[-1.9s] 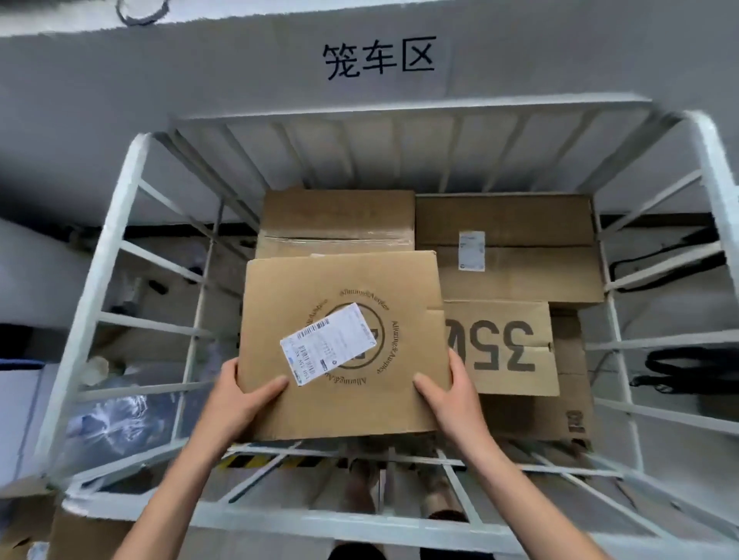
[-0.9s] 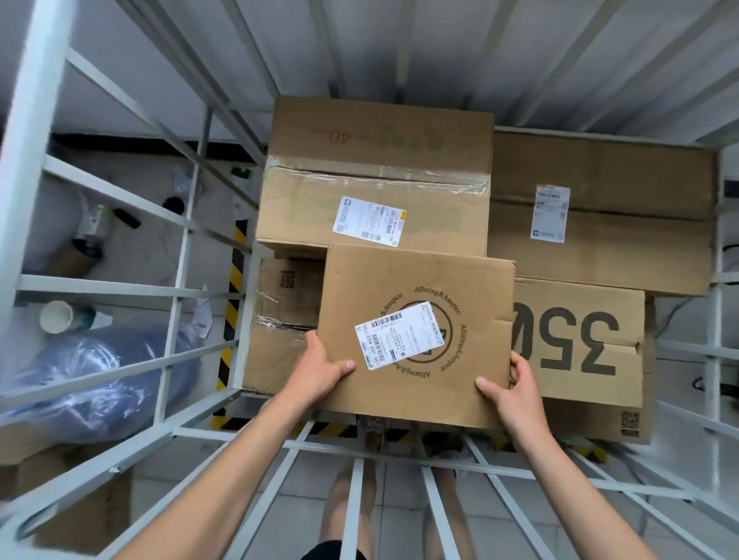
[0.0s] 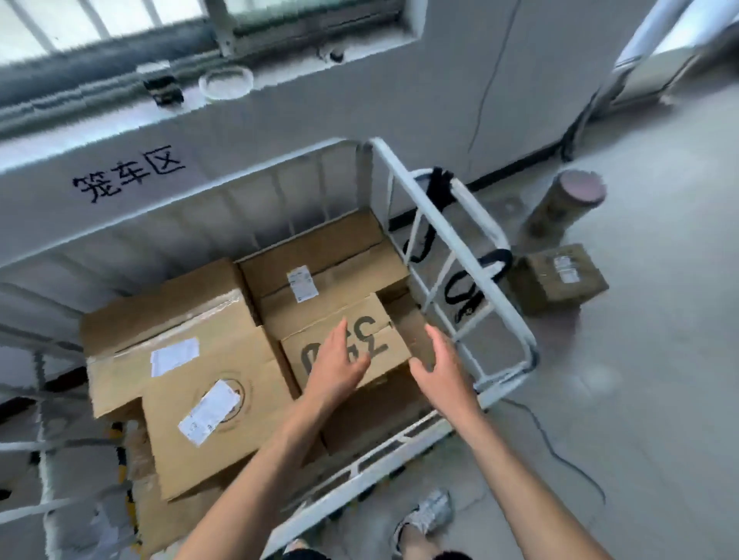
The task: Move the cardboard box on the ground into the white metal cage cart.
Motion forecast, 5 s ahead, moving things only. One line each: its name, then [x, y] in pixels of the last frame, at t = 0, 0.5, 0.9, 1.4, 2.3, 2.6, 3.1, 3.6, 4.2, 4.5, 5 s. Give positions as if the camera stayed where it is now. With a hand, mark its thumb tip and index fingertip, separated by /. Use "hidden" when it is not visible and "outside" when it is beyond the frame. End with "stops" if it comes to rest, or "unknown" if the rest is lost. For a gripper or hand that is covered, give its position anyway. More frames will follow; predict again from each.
small taped cardboard box with black print: [558, 278] [558, 278] [558, 278] [558, 278] [558, 278] [558, 278] [557, 278] [577, 234] [628, 176] [628, 253] [546, 393]
left hand: [370, 351]/[343, 319] [704, 374]/[675, 324] [731, 305]/[701, 273] outside/[719, 211] [625, 236]/[601, 238] [579, 264]/[560, 268] [558, 278]/[533, 283] [583, 235]/[554, 238] [694, 173]/[646, 188] [718, 277]/[662, 301] [612, 469]/[582, 492]
right hand: [414, 358]/[425, 324] outside outside outside [669, 235]/[664, 227] [624, 258]/[622, 253] [591, 274]/[590, 271] [619, 225]/[614, 218] [690, 143]/[658, 138] [700, 209]/[651, 190] [618, 336]/[569, 299]

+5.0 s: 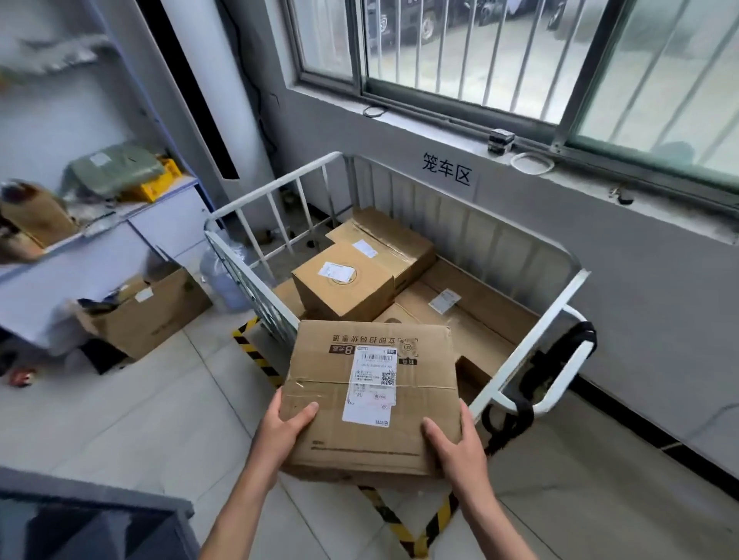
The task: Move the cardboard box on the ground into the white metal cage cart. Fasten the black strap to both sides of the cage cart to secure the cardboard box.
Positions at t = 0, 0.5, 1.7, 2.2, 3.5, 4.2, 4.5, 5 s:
small taped cardboard box with black print: [372, 396] [318, 310] [436, 309] [434, 332] [411, 291] [416, 300] stops
left hand: [319, 402]/[303, 383] [270, 302]/[261, 295] [397, 259]/[396, 249] [400, 287]/[398, 276] [357, 251]/[369, 238] [399, 346]/[420, 327] [461, 403]/[482, 375] [518, 419]/[534, 398]
right hand: [424, 420]/[453, 396] [352, 303]/[379, 291] [441, 293]/[461, 299] [440, 321]/[456, 323] [371, 262]/[401, 260] [397, 369]/[429, 375] [453, 466]/[484, 471] [522, 452]/[550, 455]

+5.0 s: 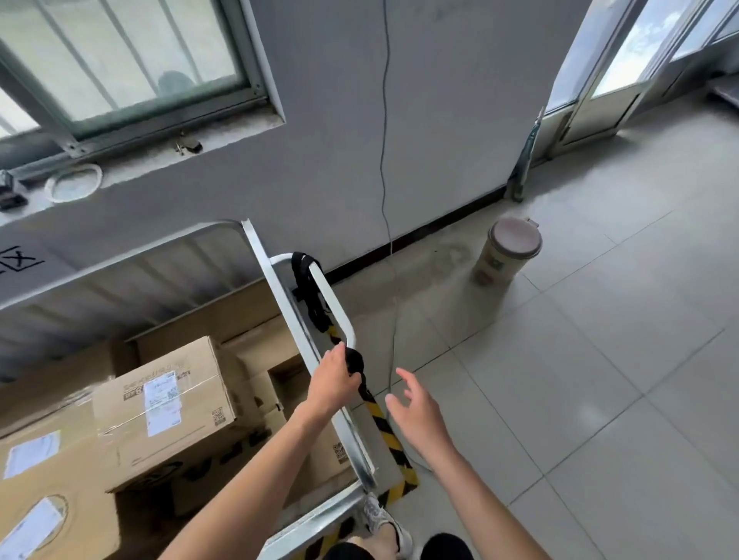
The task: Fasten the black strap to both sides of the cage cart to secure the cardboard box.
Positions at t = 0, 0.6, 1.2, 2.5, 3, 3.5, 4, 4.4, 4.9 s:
black strap with metal hooks: [353, 367] [353, 379] [295, 373] outside outside [205, 547] [240, 509] [257, 497] [251, 486]
left hand: [357, 372]/[343, 344] [355, 363]/[345, 355] [320, 335]/[301, 360] outside outside [100, 453]/[108, 462] [214, 409]/[212, 419] [239, 402]/[232, 412] [219, 424]/[214, 437]
right hand: [390, 392]/[397, 365] [383, 342]/[377, 324] [323, 314]/[308, 341] outside outside [250, 426]/[244, 422] [289, 427]/[284, 422] [300, 418]/[293, 414] [229, 463]/[226, 450]

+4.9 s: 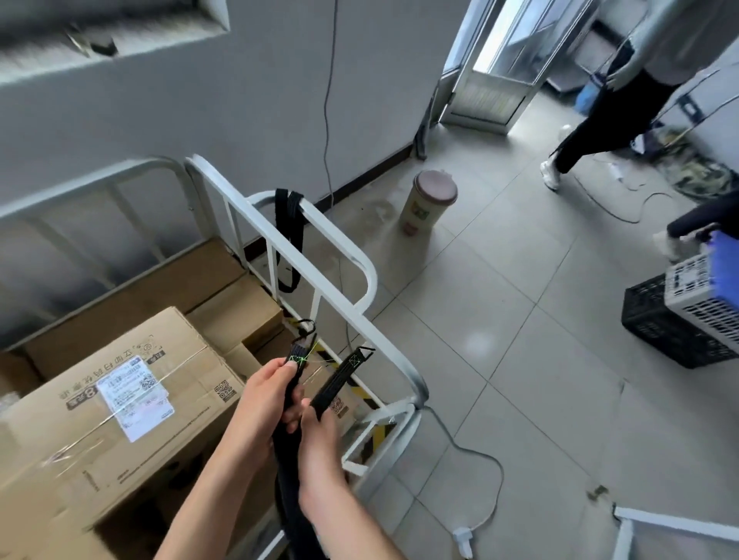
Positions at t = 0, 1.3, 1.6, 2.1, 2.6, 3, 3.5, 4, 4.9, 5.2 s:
black strap with metal hooks: [291, 450] hidden hidden hidden outside outside outside outside outside hidden

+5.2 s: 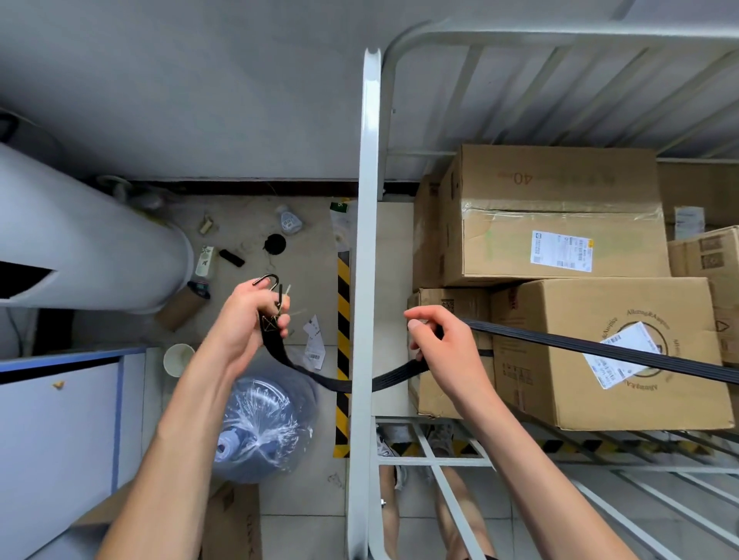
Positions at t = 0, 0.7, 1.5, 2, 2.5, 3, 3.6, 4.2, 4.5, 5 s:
black strap with metal hooks: [398, 374] [398, 369] [415, 376] [407, 379] [424, 354] [466, 344] [482, 308] [565, 294] [641, 297] [662, 334]
left hand: [280, 306]/[278, 286] [296, 300]/[292, 295] [335, 288]/[343, 287] [341, 285]/[350, 284] [401, 298]/[393, 275] [566, 254]/[542, 257] [507, 334]/[496, 342] [671, 319]/[691, 332] outside outside
right hand: [414, 322]/[404, 314] [416, 311]/[410, 304] [402, 294]/[396, 290] [386, 284]/[384, 289] [433, 284]/[427, 291] [503, 266]/[500, 265] [595, 301]/[566, 317] outside outside outside

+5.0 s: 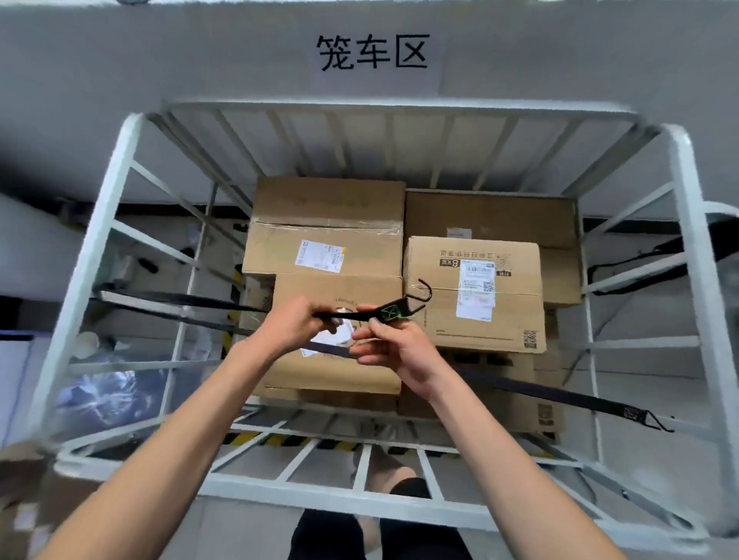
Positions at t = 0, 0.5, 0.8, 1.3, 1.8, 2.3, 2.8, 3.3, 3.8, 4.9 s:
black strap with metal hooks: [352, 316] [328, 380] [352, 429] [377, 428] [360, 355] [385, 358] stops
black strap with metal hooks: [681, 254] [681, 254] [681, 254] [681, 254] [681, 254] [681, 254] [681, 254] [681, 254] [681, 254] outside
left hand: [335, 325]/[343, 328] [355, 414]/[358, 395] [369, 450]/[372, 435] [430, 465]/[434, 469] [410, 467]/[408, 471] [493, 451]/[504, 430] outside outside outside outside
right hand: [364, 324]/[350, 318] [363, 417]/[370, 421] [388, 464]/[389, 463] [437, 474]/[451, 472] [417, 485]/[433, 483] [576, 434]/[534, 408] outside outside outside outside

